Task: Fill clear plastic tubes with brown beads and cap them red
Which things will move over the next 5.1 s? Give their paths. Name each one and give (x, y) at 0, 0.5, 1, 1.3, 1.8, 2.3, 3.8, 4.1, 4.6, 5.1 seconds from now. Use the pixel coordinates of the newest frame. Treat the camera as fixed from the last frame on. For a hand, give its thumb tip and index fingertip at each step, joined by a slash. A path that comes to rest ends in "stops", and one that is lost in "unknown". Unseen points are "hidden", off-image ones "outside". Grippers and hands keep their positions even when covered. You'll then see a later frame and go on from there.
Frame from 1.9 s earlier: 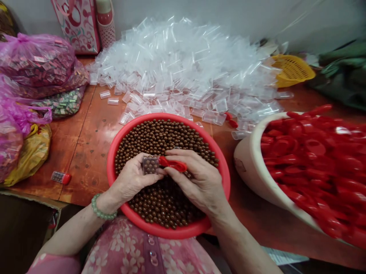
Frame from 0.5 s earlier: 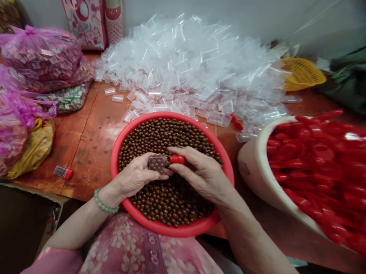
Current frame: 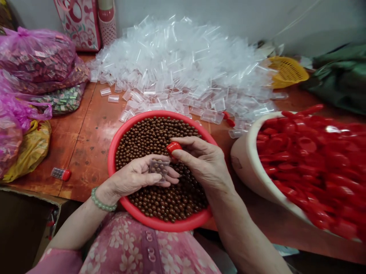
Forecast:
clear plastic tube: (159, 168) (161, 163) (160, 163) (158, 161) (159, 163) (159, 162) (157, 169) (152, 173) hidden hidden
red plastic cap: (174, 149) (175, 148) (172, 149) (170, 151) (164, 147) (160, 147) (158, 155) (154, 161) (131, 182) (60, 167)
left hand: (166, 178)/(174, 162) (162, 168)/(171, 159) (165, 171)/(175, 165) (161, 167)/(169, 159) (168, 176)/(172, 160) (168, 176)/(169, 165) (150, 145)/(165, 160) (150, 146)/(162, 160) (123, 180)/(130, 179) (65, 167)/(70, 162)
right hand: (169, 151)/(171, 142) (171, 151)/(171, 140) (171, 153)/(169, 142) (168, 154)/(166, 144) (162, 150)/(159, 139) (157, 150)/(153, 142) (145, 179)/(151, 146) (145, 178)/(147, 154) (136, 192)/(126, 177) (171, 156)/(173, 141)

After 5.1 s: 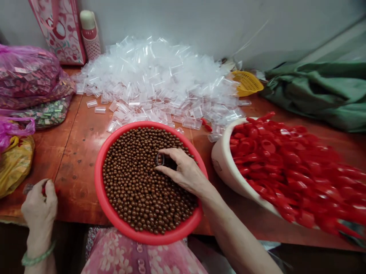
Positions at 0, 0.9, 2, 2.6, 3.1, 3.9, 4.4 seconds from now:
red plastic cap: (45, 187) (54, 193) stops
clear plastic tube: (160, 159) (148, 178) (146, 174) (140, 176) (136, 173) (137, 178) (128, 174)
red plastic cap: hidden hidden (225, 156) (154, 167) (159, 173) (157, 171) (142, 171)
left hand: (49, 186)/(56, 180) (153, 180)/(150, 173) (152, 182)/(152, 172) (148, 183)/(149, 175) (143, 179)/(144, 173) (153, 182)/(147, 176) (143, 175)/(138, 174)
right hand: (157, 166)/(157, 152) (252, 162)/(246, 157) (228, 159)/(236, 147) (155, 172)/(146, 162) (160, 176)/(155, 171) (162, 170)/(166, 165) (141, 183)/(141, 171)

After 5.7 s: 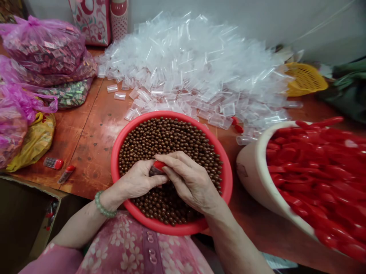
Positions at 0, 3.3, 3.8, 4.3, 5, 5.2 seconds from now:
clear plastic tube: (156, 171) hidden (74, 183) stops
red plastic cap: (159, 164) hidden (82, 175) stops
clear plastic tube: hidden hidden (122, 112) (151, 149) (156, 155) (157, 156)
left hand: (171, 179)/(169, 179) (146, 154)/(144, 146) (124, 106)/(123, 110) (150, 150)/(149, 146) (152, 155)/(154, 160) (153, 157)/(159, 160)

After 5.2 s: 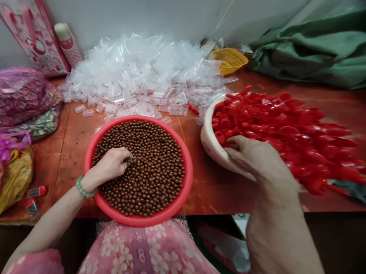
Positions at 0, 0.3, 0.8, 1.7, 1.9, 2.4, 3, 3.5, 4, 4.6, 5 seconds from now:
clear plastic tube: (128, 160) (129, 163) (130, 158) (137, 161) (131, 152) (129, 154) (125, 150) (129, 153) (126, 151) (124, 153) (123, 152)
red plastic cap: hidden hidden hidden (156, 144) (149, 147) (141, 157) (137, 149) (141, 140) (137, 141) (130, 145) (130, 141)
left hand: (125, 162)/(131, 163) (131, 167)/(134, 164) (132, 164)/(135, 161) (136, 167)/(143, 165) (135, 160)/(138, 154) (139, 164)/(139, 154) (136, 154)/(135, 149) (137, 158)/(138, 149) (129, 156)/(132, 148) stops
right hand: (226, 148)/(225, 145) (227, 148)/(225, 147) (241, 145)/(238, 140) (153, 153)/(149, 144) (147, 155)/(144, 157) (136, 167)/(140, 172) (136, 155)/(133, 145) (141, 142)/(143, 135) (138, 143)/(137, 135) (134, 148)/(130, 142) (132, 144)/(130, 136)

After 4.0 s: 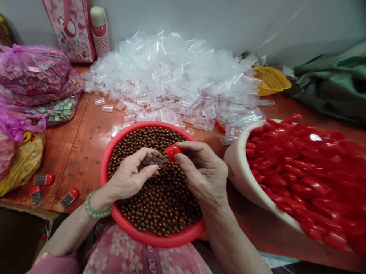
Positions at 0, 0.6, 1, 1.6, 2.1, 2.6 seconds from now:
clear plastic tube: (155, 160) (149, 160) (149, 159) (148, 163) (147, 168) (144, 172)
red plastic cap: (173, 152) (163, 156) (164, 151) (153, 153) (151, 155) (146, 161)
left hand: (159, 167)/(161, 158) (155, 165)/(159, 159) (155, 165)/(158, 159) (158, 167)/(157, 165) (144, 144)/(161, 163) (142, 153)/(151, 160)
right hand: (174, 155)/(175, 146) (167, 159)/(164, 153) (167, 155)/(166, 146) (156, 156)/(153, 152) (142, 173)/(145, 149) (141, 176)/(140, 156)

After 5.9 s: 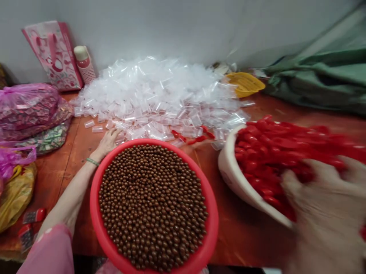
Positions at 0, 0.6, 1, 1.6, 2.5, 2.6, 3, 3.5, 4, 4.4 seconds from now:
handful of red plastic caps: hidden (325, 159) (172, 176) (178, 178) (178, 178) (178, 178) (165, 183) (172, 166) (178, 169) (178, 169)
red plastic cap: (196, 140) (196, 140) (196, 140) (192, 138) (184, 135) (169, 154) (183, 159) stops
clear plastic tube: hidden hidden hidden (110, 141) (127, 174) (127, 179) (124, 192) (123, 201) stops
left hand: (122, 143)/(121, 132) (120, 141)/(121, 139) (120, 145)/(122, 141) (118, 144)/(114, 140) (139, 187)/(137, 158) (138, 189)/(136, 160) (131, 195)/(130, 187) (124, 179)/(127, 179) (136, 178)/(137, 183) (136, 188)/(139, 182)

